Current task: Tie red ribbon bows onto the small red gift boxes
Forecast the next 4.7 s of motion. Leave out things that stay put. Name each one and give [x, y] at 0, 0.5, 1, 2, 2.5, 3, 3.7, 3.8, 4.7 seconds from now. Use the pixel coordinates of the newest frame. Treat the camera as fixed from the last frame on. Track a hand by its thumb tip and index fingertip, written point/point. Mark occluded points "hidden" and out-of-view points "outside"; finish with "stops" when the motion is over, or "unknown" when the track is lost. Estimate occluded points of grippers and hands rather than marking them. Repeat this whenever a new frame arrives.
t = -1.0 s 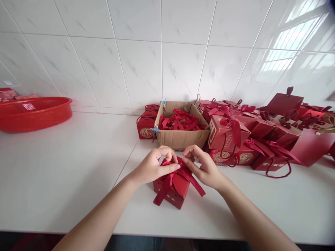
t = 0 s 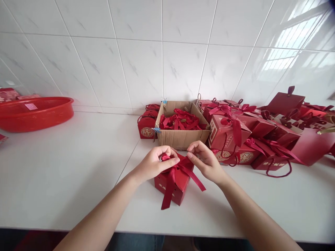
small red gift box: [173, 183] [174, 180] [174, 181] [175, 181] [178, 181] [180, 181] [180, 180] [180, 181] [178, 186]
left hand: [179, 159]/[163, 160] [181, 159]/[167, 162] [181, 159]/[165, 161] [181, 160]/[165, 163] [184, 166]/[173, 166] [183, 165]/[170, 169] [176, 151]/[175, 169] [176, 151]/[173, 170] [178, 157]/[169, 169]
right hand: [189, 154]/[189, 153] [185, 155]/[190, 162] [186, 161]/[193, 170] [189, 154]/[196, 168] [191, 148]/[200, 165] [190, 151]/[200, 167] [192, 150]/[199, 166] [192, 150]/[199, 167] [180, 171]/[180, 170]

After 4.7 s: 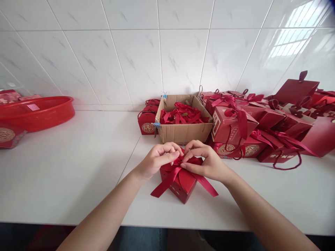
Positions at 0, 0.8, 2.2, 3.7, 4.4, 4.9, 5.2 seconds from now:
left hand: [179, 152]/[169, 165] [176, 151]/[165, 163] [180, 159]/[167, 161] [179, 149]/[179, 160] [174, 143]/[171, 162] [175, 146]/[167, 164] [175, 146]/[167, 162]
right hand: [182, 166]/[181, 166] [183, 168]/[184, 169] [194, 170]/[200, 171] [192, 145]/[197, 160] [181, 170]/[182, 168] [182, 171]/[181, 173] [183, 172]/[182, 173]

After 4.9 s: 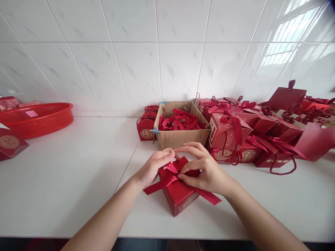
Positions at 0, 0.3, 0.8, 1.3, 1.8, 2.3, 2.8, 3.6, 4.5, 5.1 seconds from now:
small red gift box: [180, 190] [179, 190] [179, 193] [179, 198] [177, 198] [319, 151] [263, 135] stops
red satin ribbon: [175, 175] [175, 175] [178, 177] [178, 181] [179, 180] outside [268, 121] stops
left hand: [174, 153]/[166, 170] [174, 152]/[166, 168] [176, 154]/[169, 171] [173, 148]/[178, 157] [168, 142]/[171, 154] [174, 146]/[175, 157] [174, 145]/[174, 155] [141, 138]/[138, 137] unknown
right hand: [181, 178]/[180, 179] [182, 178]/[181, 179] [184, 182]/[183, 176] [224, 235]/[199, 162] [184, 227]/[208, 178] [325, 160]/outside [286, 147]/[298, 135] [163, 175]/[157, 163] [174, 163]/[172, 157] [175, 163]/[172, 158]

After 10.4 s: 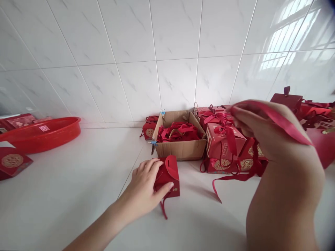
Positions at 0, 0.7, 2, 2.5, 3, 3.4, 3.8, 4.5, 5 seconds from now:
red satin ribbon: hidden [209, 178] [188, 159] [195, 171] [195, 171] [195, 171] [189, 173] [181, 163] [184, 143]
left hand: [165, 176]/[164, 161] [191, 148]/[189, 146] [166, 156]/[158, 162] [166, 164]/[164, 164] [167, 161]/[168, 162] [171, 159]/[171, 163] [169, 159]/[168, 164] [169, 141]/[163, 148] [164, 169]/[152, 162]

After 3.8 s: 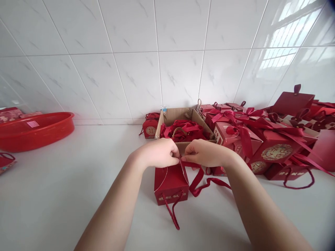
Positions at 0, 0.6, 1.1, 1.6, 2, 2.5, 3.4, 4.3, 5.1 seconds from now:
small red gift box: [171, 183] [172, 182] [171, 183] [182, 190] [182, 190] [182, 191] [182, 189] hidden [176, 187]
red satin ribbon: [199, 178] [194, 169] [201, 147] [223, 157] [199, 183] [198, 184] [184, 174] [155, 160] [166, 170]
left hand: [176, 163]/[174, 168] [178, 143]/[171, 151] [171, 174]/[157, 165] [171, 175]/[171, 166] [167, 171]/[164, 167] [166, 170]/[162, 168] [162, 132]/[159, 137] [111, 101]/[110, 105] [162, 118]/[156, 120]
right hand: [183, 159]/[196, 163] [182, 151]/[186, 155] [250, 103]/[253, 109] [302, 96]/[271, 116] [188, 169]/[195, 170] [181, 167]/[185, 170] [212, 174]/[206, 170] unknown

